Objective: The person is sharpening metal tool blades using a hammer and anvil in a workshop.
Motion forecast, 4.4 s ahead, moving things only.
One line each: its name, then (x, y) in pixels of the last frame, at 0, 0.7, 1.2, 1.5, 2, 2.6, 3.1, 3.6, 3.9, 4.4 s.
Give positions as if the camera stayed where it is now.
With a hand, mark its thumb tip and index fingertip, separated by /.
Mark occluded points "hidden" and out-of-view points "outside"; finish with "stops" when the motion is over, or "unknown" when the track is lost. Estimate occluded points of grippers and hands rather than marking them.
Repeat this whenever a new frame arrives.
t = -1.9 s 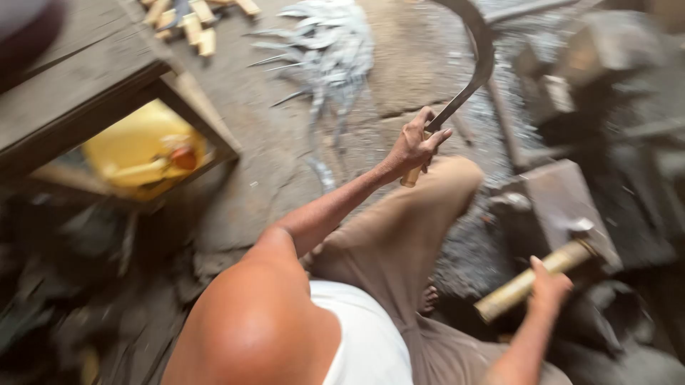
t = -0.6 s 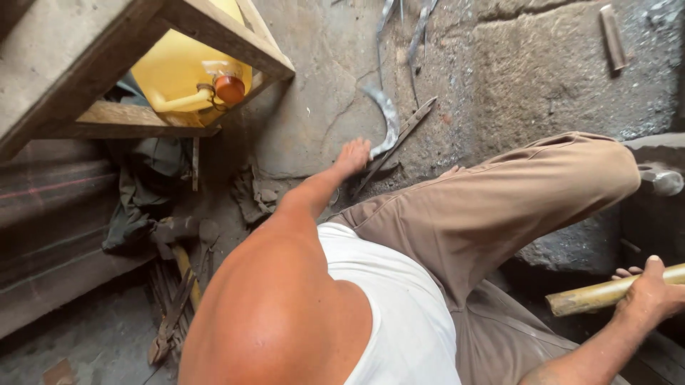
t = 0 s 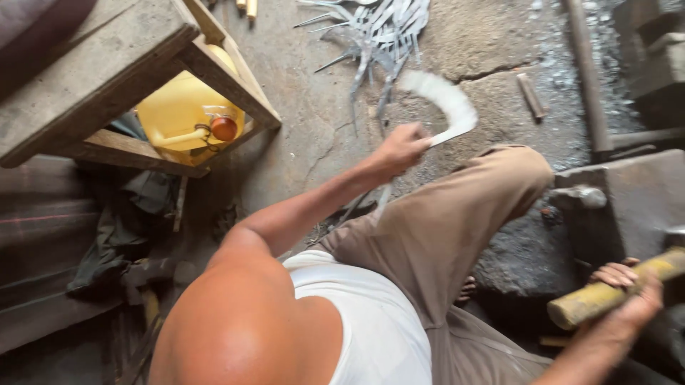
hammer with yellowish wooden handle: (637, 278) outside outside (664, 275) (636, 303) (682, 316) (650, 278) outside outside (643, 291)
curved steel sickle blade: (455, 102) (633, 250) (622, 245) (622, 243) (670, 231) (605, 229) (590, 202) (587, 195) (591, 194) (604, 204)
left hand: (431, 142)/(428, 150) (561, 250)/(542, 254) (553, 246)/(534, 252) (556, 246)/(537, 253) (585, 252)/(589, 257) (576, 232)/(568, 224) (554, 211)/(551, 216) (556, 212)/(551, 218) (557, 210)/(552, 216) (553, 205)/(568, 203)
right hand: (660, 276)/(641, 270) outside (632, 280)/(637, 295) (585, 270)/(595, 278) (593, 278)/(614, 294) (618, 294)/(628, 303) (596, 266)/(593, 260) outside (648, 253)/(664, 265) (587, 280)/(590, 292)

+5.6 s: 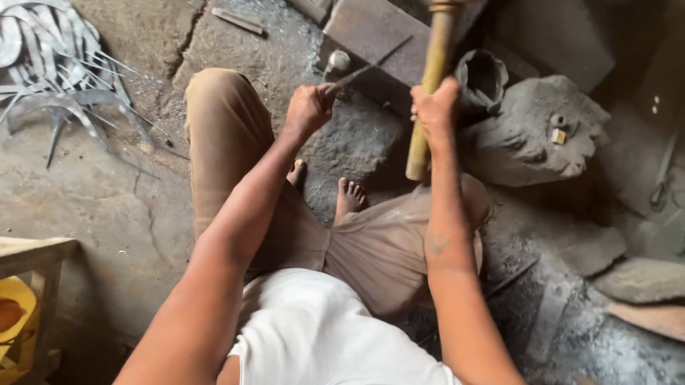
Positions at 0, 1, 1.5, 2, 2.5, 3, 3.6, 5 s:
hammer with yellowish wooden handle: (435, 70) (457, 109) stops
curved steel sickle blade: (351, 77) (332, 53) (311, 122) (342, 90) (440, 228) (449, 223) (447, 220) (458, 62)
short wooden sickle handle: hidden hidden hidden (512, 235) (631, 235) (628, 223) (624, 212) (418, 88)
left hand: (339, 87)/(338, 88) (323, 61)/(334, 72) (299, 72)/(317, 82) (342, 105)/(353, 133) (408, 235)/(402, 245) (408, 231)/(398, 236) (407, 230)/(403, 241) (447, 96)/(449, 63)
right hand: (416, 88)/(425, 90) (495, 178)/(499, 189) (439, 275)/(452, 275) (529, 243)/(536, 238) outside outside outside (396, 98)/(402, 99)

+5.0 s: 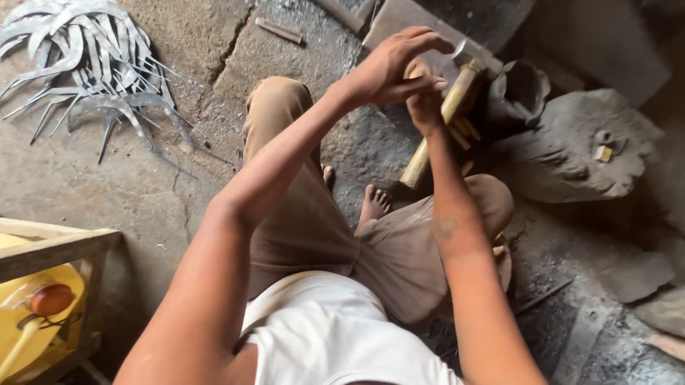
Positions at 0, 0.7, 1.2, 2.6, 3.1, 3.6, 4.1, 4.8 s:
hammer with yellowish wooden handle: (449, 109) (447, 112) (473, 71) (503, 191) (520, 300) (486, 285) (440, 307) (525, 292)
curved steel sickle blade: (458, 50) hidden hidden (307, 83) (407, 114) (405, 139) stops
short wooden sickle handle: (417, 75) outside (342, 12) (357, 18) (425, 61) (421, 83) stops
short metal chisel: (279, 31) (279, 31) (279, 31) (279, 31) (279, 31) (279, 31) (292, 29) (460, 35)
left hand: (444, 80)/(447, 48) (417, 42)/(394, 58) (411, 48)/(393, 63) (434, 37)/(420, 54) (428, 52)/(420, 65) (385, 51)/(368, 63) (289, 30)/(294, 23) (452, 54)/(450, 49)
right hand: (396, 85)/(402, 87) (467, 78)/(450, 77) (461, 57)/(467, 57) (474, 188)/(486, 172) (485, 281)/(501, 277) (510, 297)/(526, 294) (499, 320)/(492, 327) (471, 277)/(485, 273)

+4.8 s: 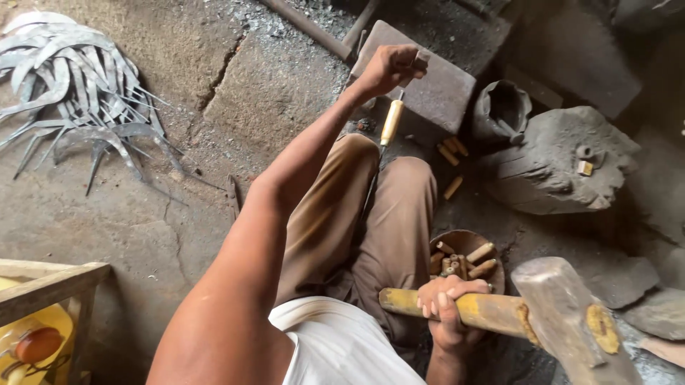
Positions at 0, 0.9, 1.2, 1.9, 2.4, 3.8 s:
hammer with yellowish wooden handle: (492, 312) (549, 267) (492, 117) (486, 171) (527, 103) (438, 174)
curved steel sickle blade: (375, 182) (375, 182) (375, 182) (380, 147) (363, 165) (335, 108)
short wooden sickle handle: (392, 122) (392, 122) (392, 122) (397, 99) (401, 91) (381, 92)
short metal chisel: (415, 62) (409, 78) (410, 75) (250, 95) (163, 106) (163, 106)
left hand: (421, 71)/(419, 67) (417, 86)/(412, 81) (413, 89)/(408, 84) (396, 103)/(388, 100) (404, 105)/(391, 109) (406, 95)/(404, 95)
right hand: (441, 297)/(454, 293) (636, 296)/(597, 282) (466, 126)/(469, 137) (495, 161)/(470, 178) (540, 115)/(502, 115) (435, 154)/(424, 171)

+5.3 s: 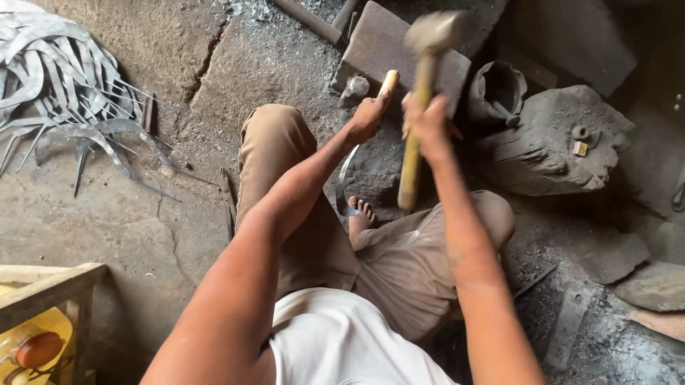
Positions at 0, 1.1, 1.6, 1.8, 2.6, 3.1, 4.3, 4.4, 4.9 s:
hammer with yellowish wooden handle: (421, 96) (445, 123) (475, 105) (526, 83) (427, 93) (441, 101) (451, 105) (429, 107) (437, 90)
curved steel sickle blade: (342, 176) (393, 41) (393, 70) (398, 69) (386, 61) (375, 60) (391, 71) (393, 71) (406, 75)
short wooden sickle handle: (386, 88) (376, 119) (363, 152) (364, 151) (364, 153) (363, 157) (355, 157) stops
left hand: (386, 90)/(383, 112) (377, 125)/(383, 97) (376, 115)/(377, 139) (379, 119)/(384, 139) (379, 121)/(376, 143) (371, 117)/(371, 138) (362, 113)/(366, 134) (362, 111)/(366, 130) (374, 119)/(372, 140)
right hand: (405, 95)/(411, 107) (445, 109)/(437, 111) (454, 109)/(469, 98) (467, 91)/(483, 81) (413, 113)/(429, 105) (423, 108)/(433, 104) (434, 92)/(441, 96) (410, 109)/(419, 109) (422, 83)/(440, 83)

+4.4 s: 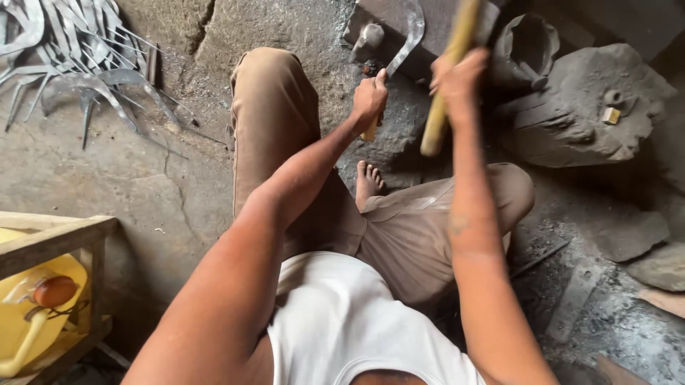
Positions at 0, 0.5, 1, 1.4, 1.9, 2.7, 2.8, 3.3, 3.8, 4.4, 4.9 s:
hammer with yellowish wooden handle: (453, 59) (463, 41) (433, 46) (421, 38) (439, 52) (437, 71) (437, 71) (420, 49) outside (455, 10) (433, 52)
curved steel sickle blade: (415, 24) (430, 27) (420, 9) (403, 75) outside (374, 36) (376, 75) (383, 48) (389, 47) (389, 48) (381, 49)
short wooden sickle handle: (372, 118) (371, 118) (368, 118) (367, 119) (367, 95) (488, 13) outside outside outside outside outside
left hand: (380, 67)/(383, 89) (393, 75)/(389, 99) (391, 75)/(386, 102) (391, 77)/(387, 102) (368, 44)/(377, 51) (399, 44)/(381, 49) (395, 31)/(380, 49) (386, 36)/(386, 61) (392, 37)/(390, 55) (388, 41)/(385, 60) (382, 46)/(378, 67)
right hand: (432, 63)/(442, 62) (447, 34)/(466, 35) (419, 46)/(433, 42) (406, 50)/(413, 45) (411, 52)/(419, 53) (494, 53)/(501, 43) (500, 47)/(512, 43) (404, 48)/(406, 55) (449, 31)/(461, 42) (432, 37)/(445, 37) (415, 73)/(422, 75)

